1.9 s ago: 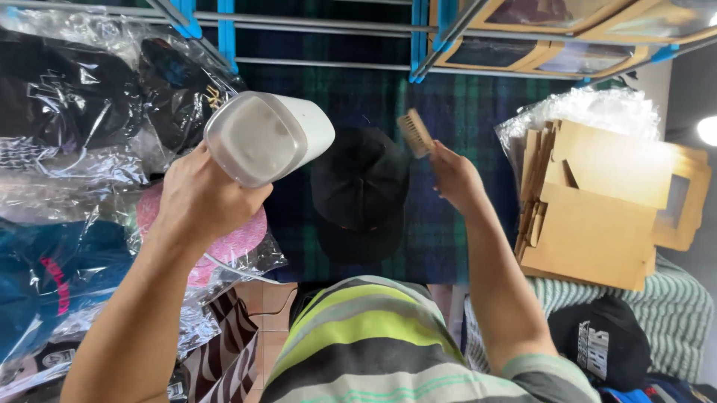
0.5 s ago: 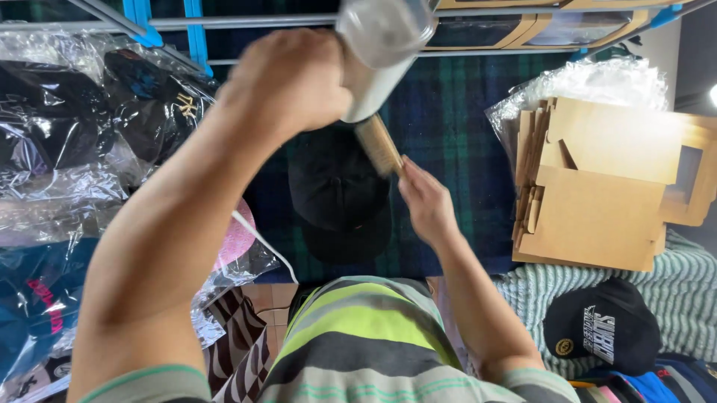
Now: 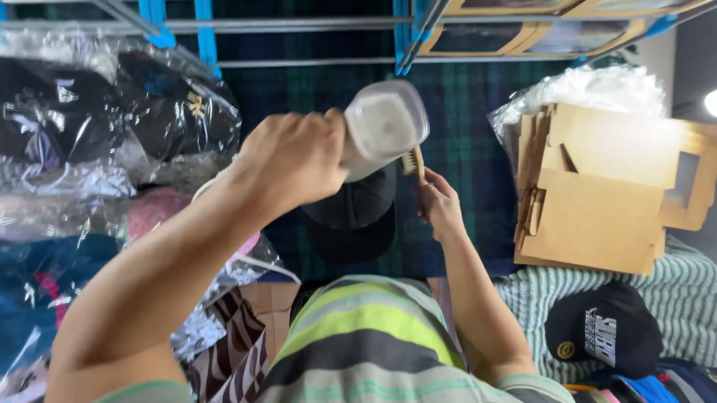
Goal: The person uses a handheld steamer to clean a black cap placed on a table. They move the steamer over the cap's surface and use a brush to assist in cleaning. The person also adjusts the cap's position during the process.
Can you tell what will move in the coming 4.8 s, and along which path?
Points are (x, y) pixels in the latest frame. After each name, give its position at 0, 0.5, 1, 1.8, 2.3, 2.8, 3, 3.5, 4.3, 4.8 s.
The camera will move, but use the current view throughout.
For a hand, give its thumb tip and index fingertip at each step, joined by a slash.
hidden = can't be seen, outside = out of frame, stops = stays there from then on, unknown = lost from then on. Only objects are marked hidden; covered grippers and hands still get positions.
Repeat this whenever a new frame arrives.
white handheld steamer: (379, 130) (444, 116) (445, 127) (393, 87) (454, 163) (459, 137) (395, 121) (236, 172) (267, 207) (269, 204)
wooden brush: (414, 163) (411, 179) (411, 185) (413, 176) (405, 209) (428, 188) (398, 182) (404, 118) (297, 109) (288, 110)
left hand: (329, 157)/(323, 140) (397, 134)/(392, 136) (403, 150)/(398, 138) (350, 116)/(341, 95) (408, 174)/(404, 166) (417, 152)/(413, 151) (347, 155)/(342, 141) (260, 201)/(265, 194) (308, 223)/(293, 218) (309, 215)/(289, 213)
right hand: (422, 180)/(420, 170) (397, 202)/(405, 192) (395, 205)/(407, 192) (413, 198)/(412, 190) (388, 216)/(404, 198) (427, 216)/(430, 202) (407, 199)/(403, 191) (396, 148)/(397, 147) (325, 132)/(335, 121) (314, 120)/(325, 109)

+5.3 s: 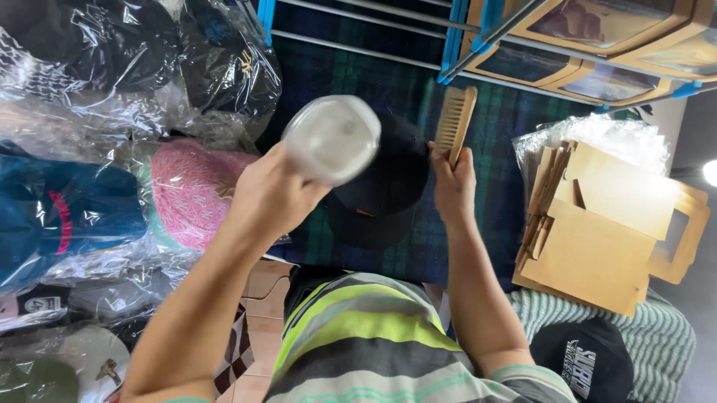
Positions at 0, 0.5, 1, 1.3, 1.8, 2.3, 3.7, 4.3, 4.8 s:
white handheld steamer: (330, 141) (419, 114) (363, 96) (278, 102) (266, 111) (417, 102) (270, 183) (240, 204) (348, 120)
wooden brush: (455, 123) (463, 137) (449, 136) (426, 150) (368, 78) (443, 143) (428, 119) (327, 132) (420, 104)
left hand: (323, 170)/(307, 165) (382, 149)/(379, 119) (346, 138)/(338, 111) (281, 149)/(257, 131) (266, 158)/(246, 139) (377, 129)/(370, 116) (273, 206)/(263, 199) (248, 227)/(243, 217) (334, 158)/(320, 154)
right hand: (434, 146)/(440, 158) (442, 159)/(435, 155) (433, 160)/(432, 166) (441, 173)/(450, 141) (390, 83)/(383, 77) (443, 145)/(451, 133) (436, 151)/(442, 132) (352, 113)/(359, 115) (432, 133)/(439, 116)

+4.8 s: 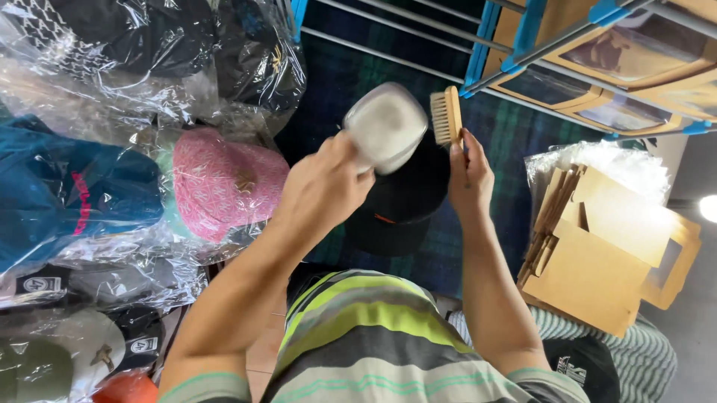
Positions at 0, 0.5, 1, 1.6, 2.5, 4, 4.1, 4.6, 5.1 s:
white handheld steamer: (384, 129) (413, 102) (308, 180) (342, 135) (352, 170) (304, 132) (304, 127) (294, 124) (297, 129)
wooden brush: (447, 118) (452, 117) (457, 122) (456, 123) (454, 132) (473, 199) stops
left hand: (367, 165)/(352, 159) (383, 141)/(365, 121) (310, 200)/(303, 195) (346, 172)/(318, 168) (352, 203)/(331, 201) (315, 151)/(302, 156) (312, 142)/(301, 147) (301, 151)/(287, 149) (350, 196)/(347, 188)
right hand: (456, 148)/(465, 131) (453, 149)/(465, 134) (457, 149)/(470, 136) (455, 149)/(467, 140) (457, 159)/(471, 148) (461, 211)/(477, 207) (458, 209)/(476, 206) (457, 212)/(470, 220) (417, 220)/(420, 214)

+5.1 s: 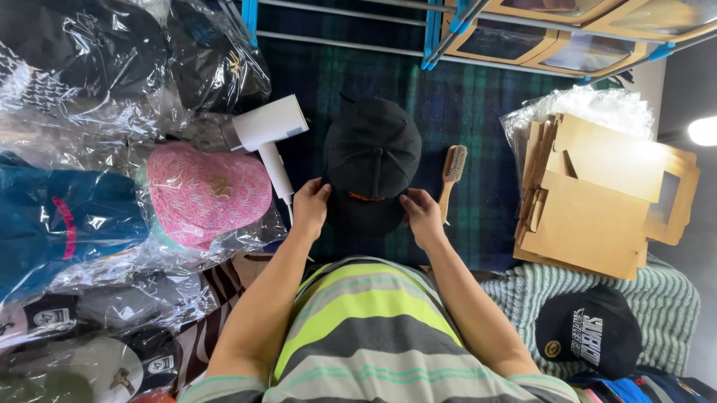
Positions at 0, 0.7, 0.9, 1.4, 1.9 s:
black cap with orange logo: (371, 163) (370, 172) (371, 166) (371, 153) (373, 78)
left hand: (331, 185)/(328, 178) (334, 123)/(342, 114) (326, 123)/(331, 116) (324, 111)/(331, 109) (324, 51)/(343, 58)
right hand: (402, 197)/(406, 192) (411, 120)/(402, 111) (418, 127)/(409, 114) (424, 128)/(415, 123) (425, 51)/(405, 63)

